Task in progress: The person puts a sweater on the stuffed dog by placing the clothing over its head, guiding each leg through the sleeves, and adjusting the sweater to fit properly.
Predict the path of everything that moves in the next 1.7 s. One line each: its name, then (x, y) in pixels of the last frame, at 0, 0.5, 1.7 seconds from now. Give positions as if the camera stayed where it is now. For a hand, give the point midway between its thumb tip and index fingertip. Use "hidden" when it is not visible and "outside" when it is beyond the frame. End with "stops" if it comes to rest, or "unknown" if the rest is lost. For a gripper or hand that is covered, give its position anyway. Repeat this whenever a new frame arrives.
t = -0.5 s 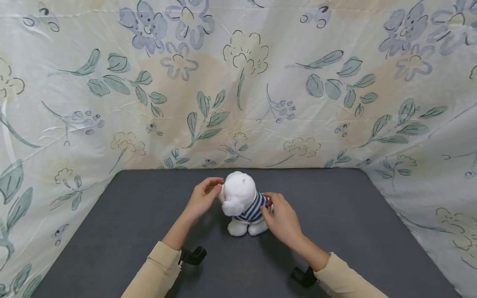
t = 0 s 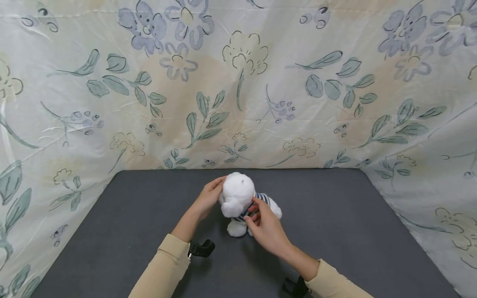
left hand: (229, 179) (230, 183) (240, 195)
right hand: (249, 209) (250, 204) (259, 193)

